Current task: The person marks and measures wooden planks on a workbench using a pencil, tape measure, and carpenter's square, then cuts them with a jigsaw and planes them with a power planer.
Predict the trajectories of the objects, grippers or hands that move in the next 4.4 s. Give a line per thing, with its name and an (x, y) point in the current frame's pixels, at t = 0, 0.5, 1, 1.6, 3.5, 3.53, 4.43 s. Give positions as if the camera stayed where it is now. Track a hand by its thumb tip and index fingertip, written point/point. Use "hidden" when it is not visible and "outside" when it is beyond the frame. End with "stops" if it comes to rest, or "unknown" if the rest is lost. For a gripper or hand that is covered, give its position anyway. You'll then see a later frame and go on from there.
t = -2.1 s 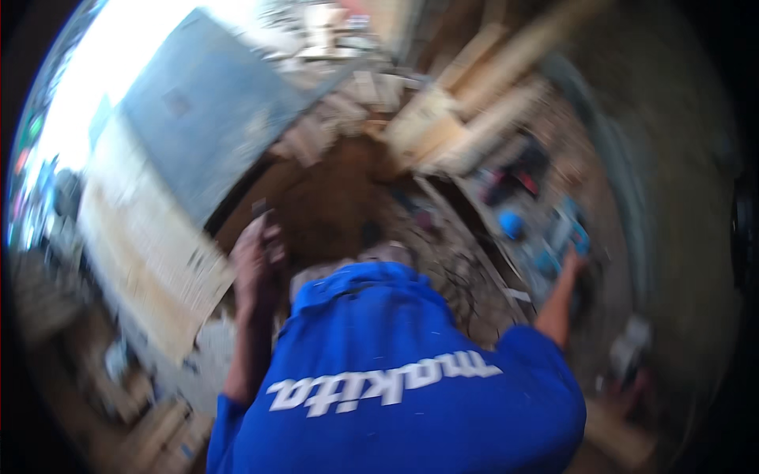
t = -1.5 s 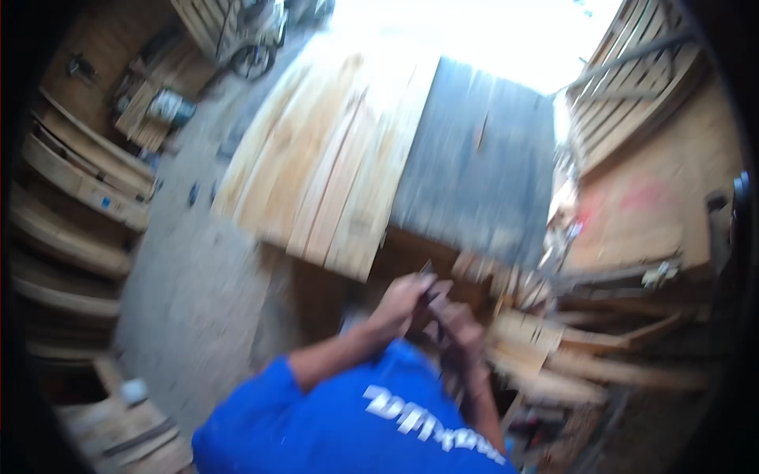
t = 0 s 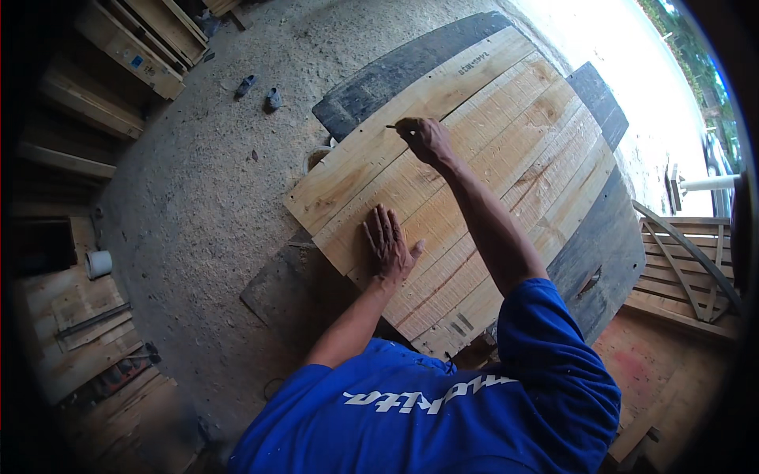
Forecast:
dark pencil: (396, 127) (558, 261) (493, 117) (504, 157) hidden hidden hidden
wooden plank with stamped numbers: (397, 118) (397, 118) (397, 118) (397, 118) (397, 118) (397, 118) (419, 116)
knotty wooden plank: (429, 160) (429, 160) (429, 160) (429, 160) (429, 160) (429, 160) (494, 227)
yellowish wooden plank: (460, 196) (460, 196) (460, 196) (460, 196) (490, 213) (490, 217) (550, 253)
right hand: (406, 131)/(402, 127) (566, 261)/(563, 260) (500, 124)/(499, 121) (517, 169)/(513, 164) (471, 261)/(473, 262) (475, 269)/(474, 267) (461, 304)/(460, 299)

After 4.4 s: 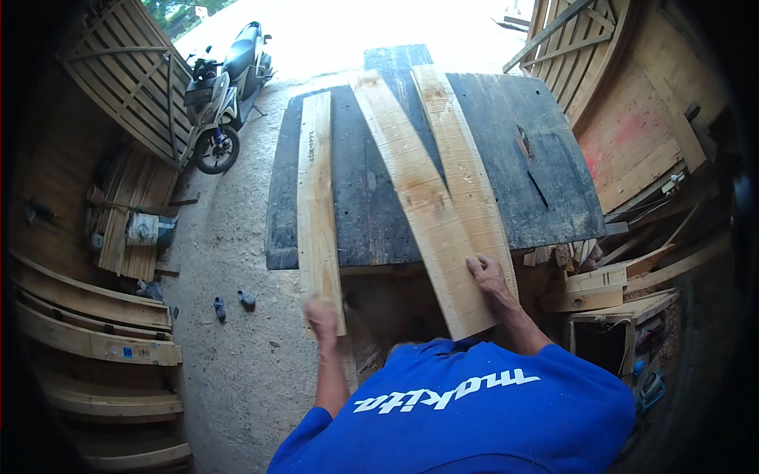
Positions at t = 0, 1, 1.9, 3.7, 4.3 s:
wooden plank with stamped numbers: (317, 207) (469, 179) (483, 198) (494, 251) (495, 249)
left hand: (330, 300)/(320, 296) (464, 269)/(452, 280) (481, 281)/(470, 277) (466, 274)/(469, 263) (458, 273)/(468, 261)
right hand: (465, 259)/(465, 258) (488, 260)/(493, 248) (510, 289)/(504, 275) (515, 352)/(516, 335) (518, 354)/(517, 337)

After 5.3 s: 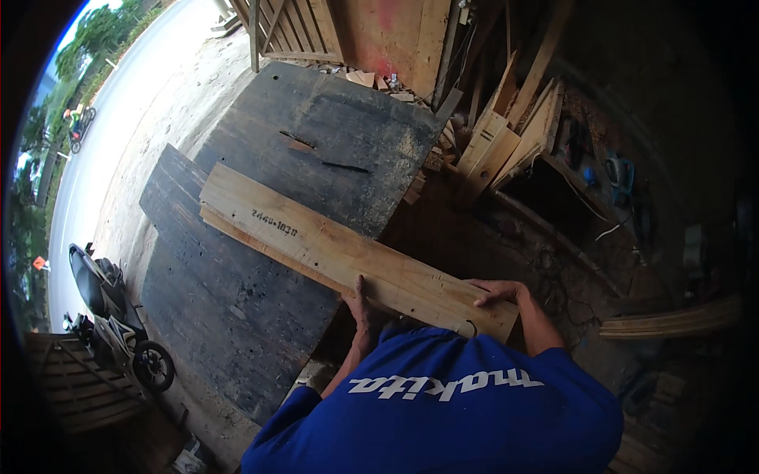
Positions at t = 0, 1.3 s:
wooden plank with stamped numbers: (347, 257) (377, 115)
left hand: (358, 278)/(348, 273) (394, 123)/(381, 136)
right hand: (476, 307)/(461, 286) (503, 167)/(492, 171)

